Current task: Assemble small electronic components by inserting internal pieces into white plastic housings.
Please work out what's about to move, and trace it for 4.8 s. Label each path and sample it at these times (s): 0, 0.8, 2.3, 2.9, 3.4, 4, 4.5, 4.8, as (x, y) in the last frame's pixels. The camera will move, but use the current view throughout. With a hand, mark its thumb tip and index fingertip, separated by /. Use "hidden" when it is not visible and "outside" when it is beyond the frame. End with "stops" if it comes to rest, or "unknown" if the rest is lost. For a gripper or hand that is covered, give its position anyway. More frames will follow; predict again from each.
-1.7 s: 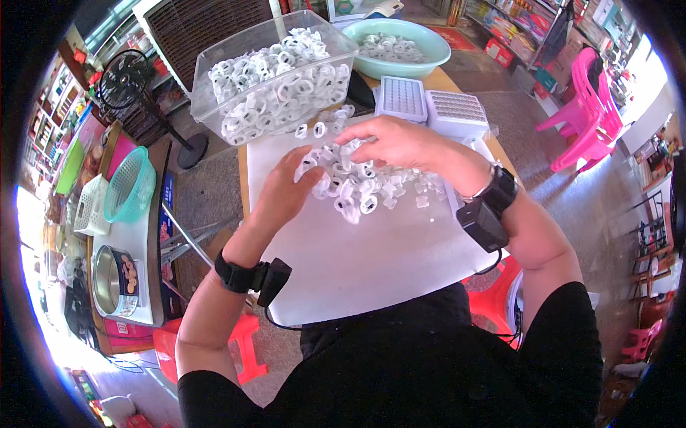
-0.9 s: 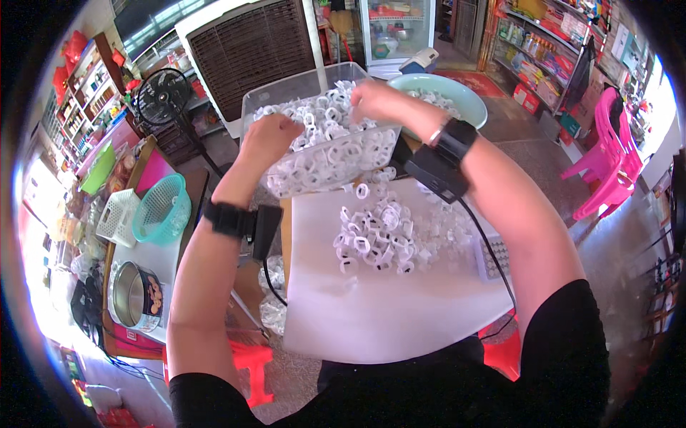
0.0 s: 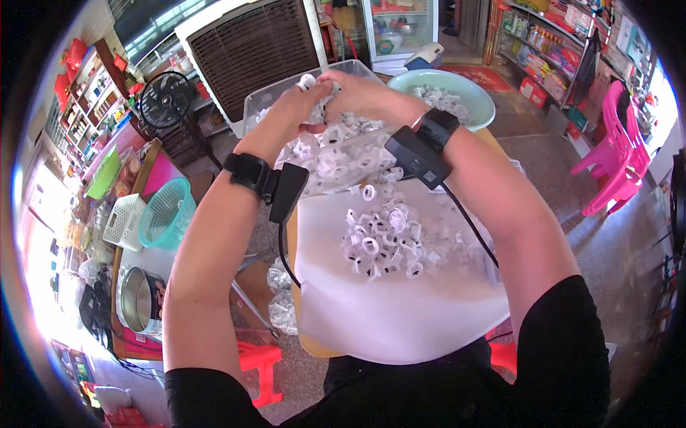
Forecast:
handful of white plastic housings: (315, 98) (373, 203) hidden hidden hidden hidden hidden hidden
small translucent plastic piece: (356, 291) (356, 291) (356, 291) (365, 339) (357, 342) (376, 289) hidden hidden
left hand: (331, 85)/(328, 98) (392, 202)/(380, 195) (330, 237)/(319, 224) (377, 341)/(377, 330) (376, 358)/(384, 341) (381, 294)/(385, 274) (411, 304)/(417, 290) (435, 305)/(440, 291)
right hand: (328, 119)/(317, 92) (381, 226)/(373, 181) (415, 233)/(410, 224) (410, 230)/(406, 230) (409, 230)/(407, 233) (406, 228)/(406, 225) (446, 256)/(446, 254) (537, 256)/(537, 253)

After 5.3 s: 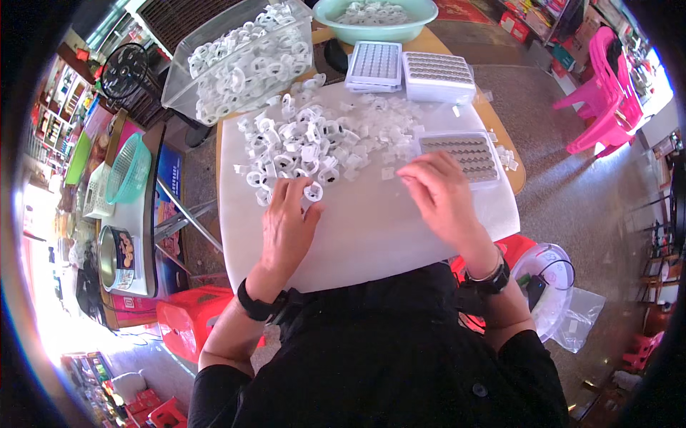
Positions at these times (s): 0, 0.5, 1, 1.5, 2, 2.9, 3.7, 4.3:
white plastic ring housing: (313, 193) (350, 181) (389, 178) (381, 178) (387, 179) (389, 183) (389, 188) (397, 194)
silver button cell battery: hidden hidden hidden hidden (451, 179) (391, 183) (389, 188) (397, 195)
left hand: (317, 204)/(311, 188) (345, 198)/(343, 166) (377, 169)/(401, 166) (367, 170)/(387, 167) (372, 173)/(394, 168) (376, 175)/(396, 172) (375, 180)/(396, 178) (385, 185)/(404, 185)
right hand: (411, 178)/(408, 173) (364, 181)/(359, 170) (399, 175)/(400, 165) (472, 174)/(470, 167) (458, 178)/(459, 174) (399, 183)/(399, 176) (465, 165)/(464, 156) (443, 182)/(446, 178)

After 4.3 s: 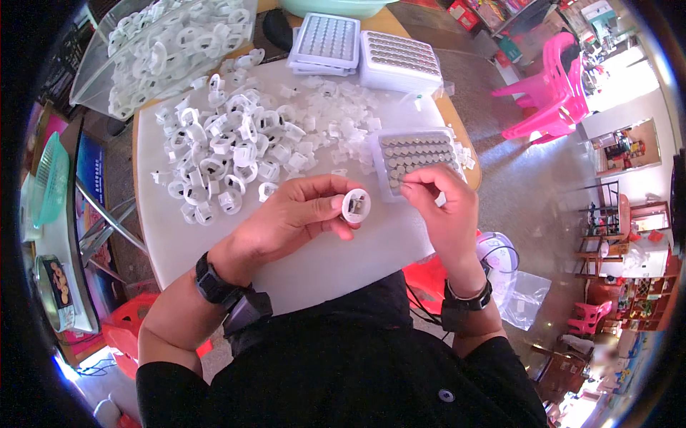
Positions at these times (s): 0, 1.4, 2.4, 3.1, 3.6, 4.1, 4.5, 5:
white plastic ring housing: (356, 205) (353, 215) (351, 198) (350, 196) (351, 191) (351, 193) (346, 177) (321, 162)
silver button cell battery: (402, 184) (355, 212) hidden hidden hidden hidden hidden hidden
left hand: (343, 198)/(361, 192) (348, 211)/(361, 186) (343, 190)/(359, 173) (347, 189)/(355, 174) (339, 184)/(357, 171) (338, 183)/(357, 173) (330, 173)/(352, 165) (299, 153)/(331, 150)
right hand: (405, 188)/(409, 184) (358, 216)/(361, 203) (352, 215)/(362, 189) (355, 206)/(356, 198) (360, 210)/(366, 183) (354, 214)/(365, 189) (377, 186)/(374, 164) (360, 203)/(353, 195)

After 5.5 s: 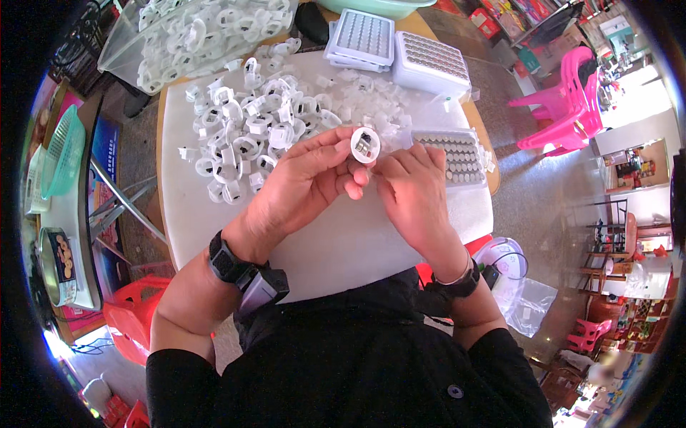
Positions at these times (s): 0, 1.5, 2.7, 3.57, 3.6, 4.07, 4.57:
white plastic ring housing: (366, 146) (360, 146) (373, 168) stops
small translucent plastic cover: hidden (392, 177) (377, 169) (379, 174) stops
left hand: (342, 135)/(369, 135) (335, 131)/(361, 147) (354, 153)/(376, 165) stops
right hand: (384, 177)/(380, 174) (412, 188)/(401, 175) (396, 184)/(393, 171) (397, 187)/(395, 173) (397, 187)/(395, 174) (397, 188)/(393, 172) (391, 189)/(397, 161)

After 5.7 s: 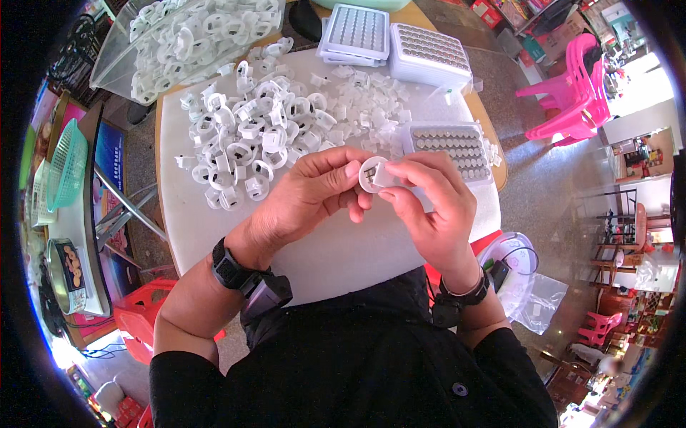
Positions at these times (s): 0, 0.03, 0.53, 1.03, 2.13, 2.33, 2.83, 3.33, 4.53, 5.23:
right hand: (390, 189)/(394, 164) (391, 190)/(395, 165) (390, 184)/(394, 163) (388, 185)/(394, 169) (384, 185)/(390, 166) (386, 181)/(390, 170) (383, 183)/(393, 166) (386, 187)/(386, 169) (390, 194)/(391, 178) (384, 182)/(390, 159)

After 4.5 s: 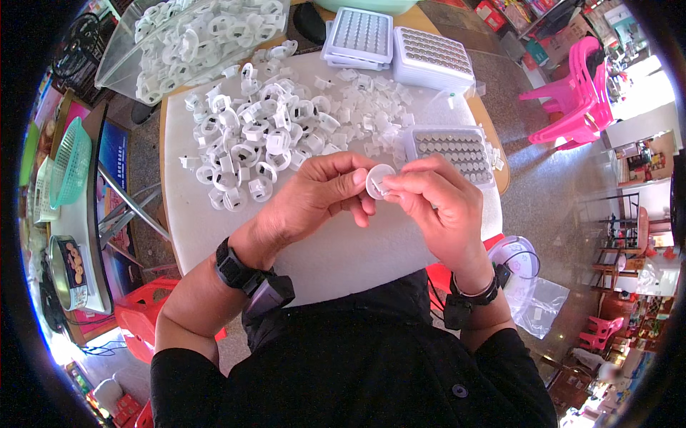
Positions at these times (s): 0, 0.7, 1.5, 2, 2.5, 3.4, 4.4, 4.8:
white plastic ring housing: (381, 182) (383, 171) (367, 169) (360, 167) (357, 162) (357, 162) (364, 152) (367, 153)
small translucent plastic cover: (382, 184) (382, 173) (367, 171) (360, 169) (357, 164) (357, 164) (365, 155) (367, 156)
left hand: (362, 169)/(382, 174) (360, 166)/(373, 157) (358, 176)/(366, 155) (351, 177)/(354, 157) (347, 172)/(351, 154) (344, 172)/(347, 153) (349, 162)/(357, 145) (350, 161)/(359, 144)
right hand: (392, 196)/(392, 180) (385, 184)/(391, 162) (378, 181)/(379, 158) (375, 175)/(371, 160) (368, 171)/(367, 153) (367, 168)/(361, 147) (378, 157)/(369, 142) (379, 159)/(368, 143)

